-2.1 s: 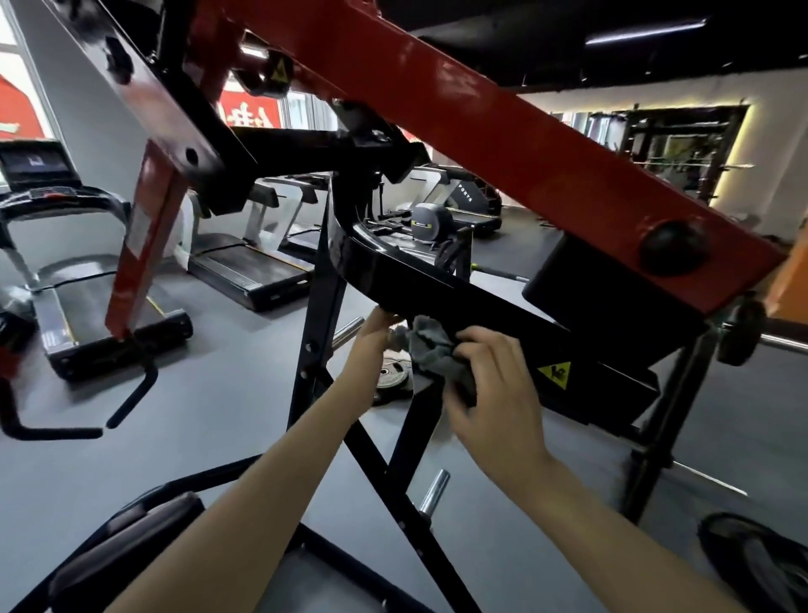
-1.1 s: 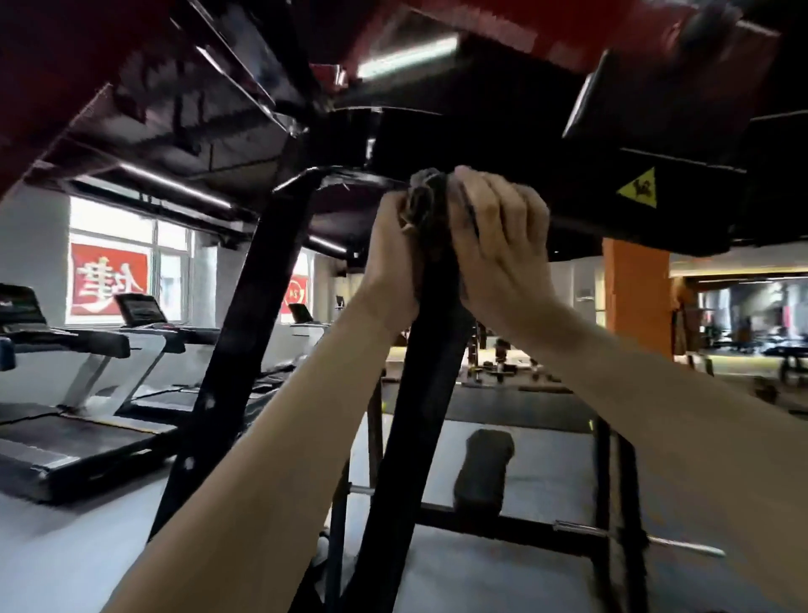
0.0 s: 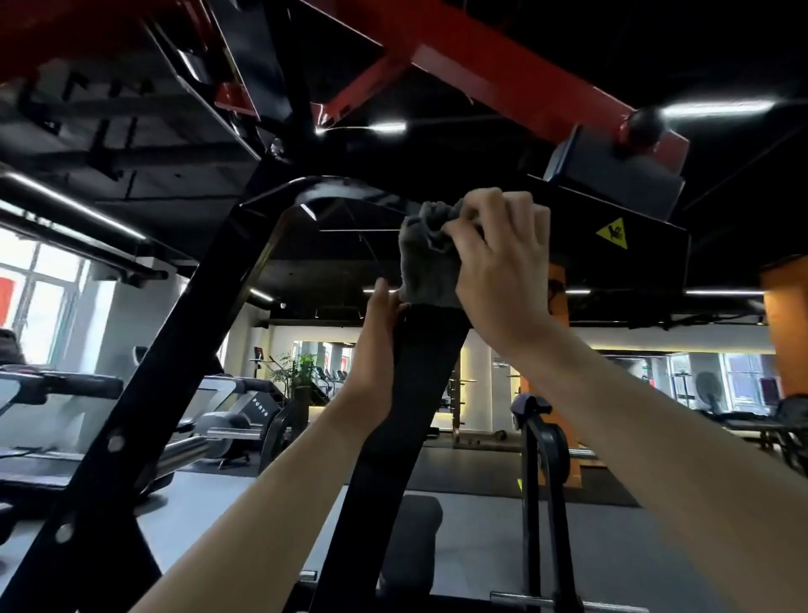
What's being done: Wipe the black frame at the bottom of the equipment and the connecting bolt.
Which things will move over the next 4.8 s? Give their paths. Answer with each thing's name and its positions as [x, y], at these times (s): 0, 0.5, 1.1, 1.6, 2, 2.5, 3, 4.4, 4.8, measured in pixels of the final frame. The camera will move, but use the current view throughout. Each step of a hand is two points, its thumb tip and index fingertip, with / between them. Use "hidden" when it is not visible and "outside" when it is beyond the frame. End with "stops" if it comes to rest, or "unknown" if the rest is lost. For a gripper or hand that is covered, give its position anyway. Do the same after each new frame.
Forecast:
gray cleaning cloth: [432, 250] [434, 264] [407, 330] [338, 556] [330, 550] outside outside [438, 244] [461, 258]
left hand: [385, 284]/[428, 293] [375, 312]/[416, 319] [322, 479]/[357, 463] outside outside outside outside [437, 244]/[452, 236] [455, 336]/[470, 279]
right hand: [467, 226]/[462, 224] [435, 282]/[442, 233] [415, 346]/[406, 296] [340, 578]/[327, 525] [339, 565]/[333, 515] outside outside [460, 358]/[470, 311] [504, 357]/[513, 316]

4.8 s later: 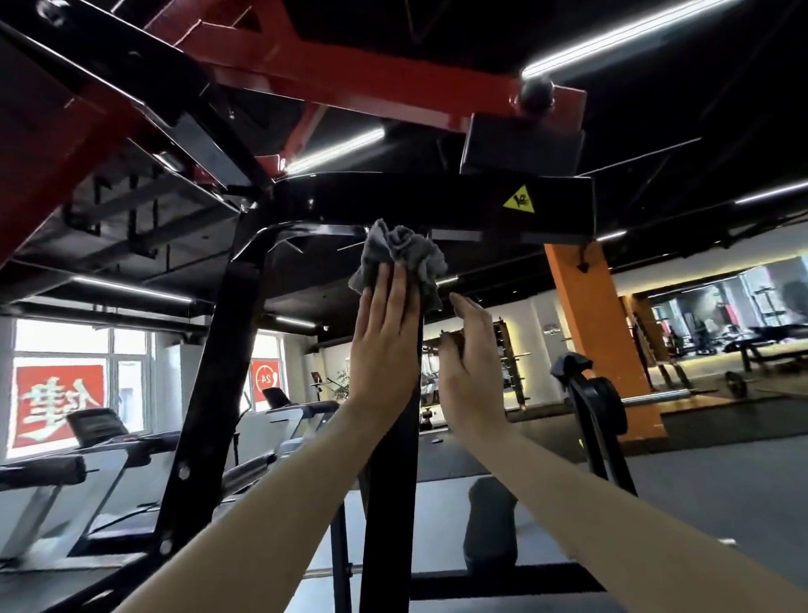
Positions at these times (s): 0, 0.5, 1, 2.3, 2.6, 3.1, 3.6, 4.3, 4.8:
gray cleaning cloth: [398, 259] [446, 257] [434, 291] outside outside outside [202, 600] outside outside
left hand: [412, 324]/[409, 275] [443, 320]/[443, 289] [385, 375]/[382, 318] outside outside outside outside outside outside
right hand: [448, 332]/[448, 296] [453, 297]/[445, 269] [423, 298]/[406, 294] outside outside outside outside/[188, 605] outside outside

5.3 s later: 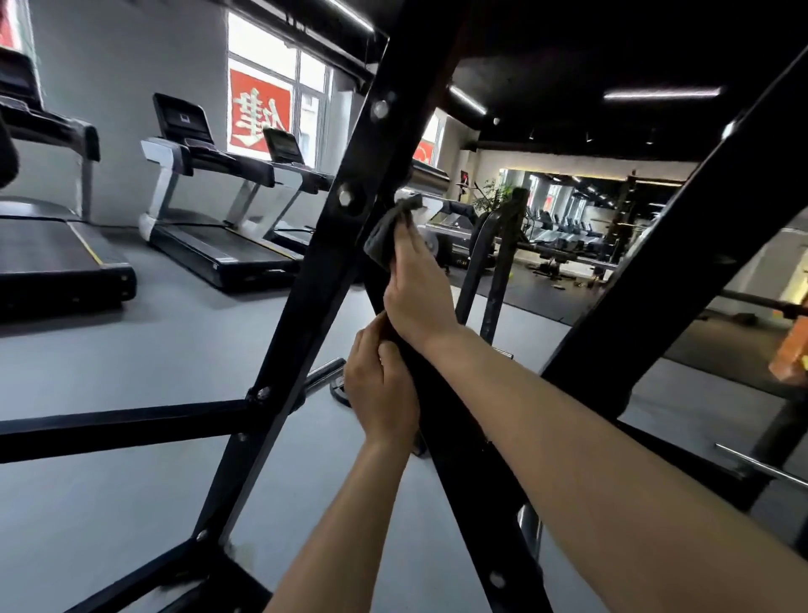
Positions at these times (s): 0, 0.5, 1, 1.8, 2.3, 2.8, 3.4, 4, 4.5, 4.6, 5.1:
gray cleaning cloth: [394, 231] [404, 282] [326, 309] [386, 358] [480, 612] outside outside outside outside outside outside
left hand: [383, 349]/[395, 314] [392, 321]/[389, 319] [321, 318]/[320, 317] [392, 352]/[416, 348] [447, 539]/[489, 556] [473, 604]/outside outside outside outside outside outside
right hand: [399, 263]/[397, 212] [403, 329]/[414, 277] [423, 339]/[422, 290] [438, 366]/[429, 323] outside/[537, 598] outside outside outside outside outside outside

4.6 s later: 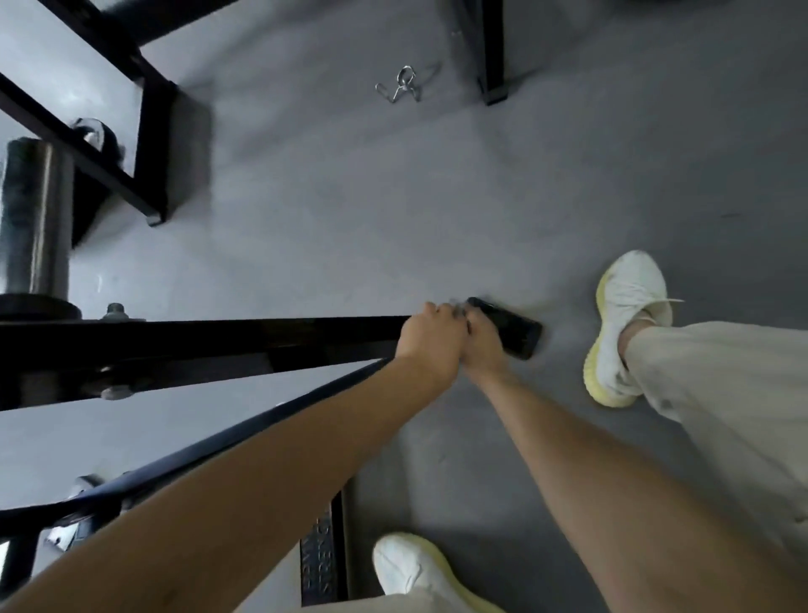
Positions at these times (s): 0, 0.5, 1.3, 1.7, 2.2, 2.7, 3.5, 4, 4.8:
gray cleaning cloth: [457, 307] [491, 309] [458, 314] [436, 312] [157, 334] [16, 365] [20, 379] [214, 394] [339, 353]
left hand: [444, 335]/[450, 314] [430, 330]/[421, 327] [427, 329]/[422, 311] [357, 350]/[353, 320] [10, 344]/[39, 348] outside outside [34, 442]/[75, 419] [295, 331]/[301, 316]
right hand: [456, 327]/[454, 319] [491, 323]/[488, 310] [454, 341]/[446, 330] [440, 336]/[439, 319] [129, 370]/[113, 304] [33, 394]/outside [51, 419]/outside [248, 399]/[218, 375] [306, 357]/[326, 347]

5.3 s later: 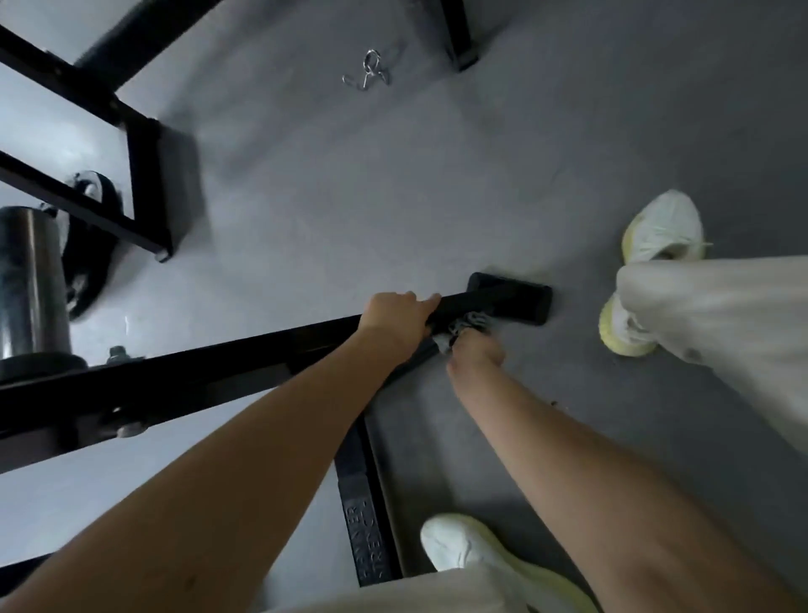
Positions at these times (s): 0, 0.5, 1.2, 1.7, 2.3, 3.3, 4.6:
gray cleaning cloth: [427, 335] [486, 320] [166, 412] hidden hidden hidden hidden
left hand: [430, 317]/[438, 284] [440, 317]/[449, 287] [151, 526]/[134, 450] unknown

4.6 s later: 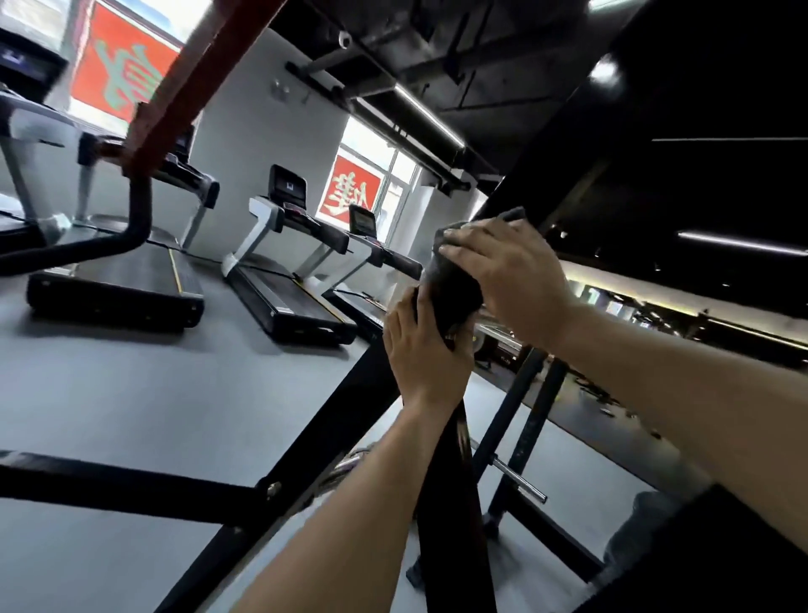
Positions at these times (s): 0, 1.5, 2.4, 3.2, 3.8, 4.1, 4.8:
gray cleaning cloth: [461, 263] [362, 377] [299, 474] [340, 477] [301, 516] [273, 537] outside
left hand: [472, 315]/[420, 283] [313, 517]/[288, 469] [294, 498]/[294, 476] [294, 522]/[300, 467] [281, 545]/[287, 497] [193, 611]/[210, 563] outside
right hand: [474, 274]/[454, 239] [358, 410]/[360, 369] [323, 481]/[326, 461] [344, 476]/[344, 475] [299, 524]/[302, 509] [280, 536]/[287, 530] outside

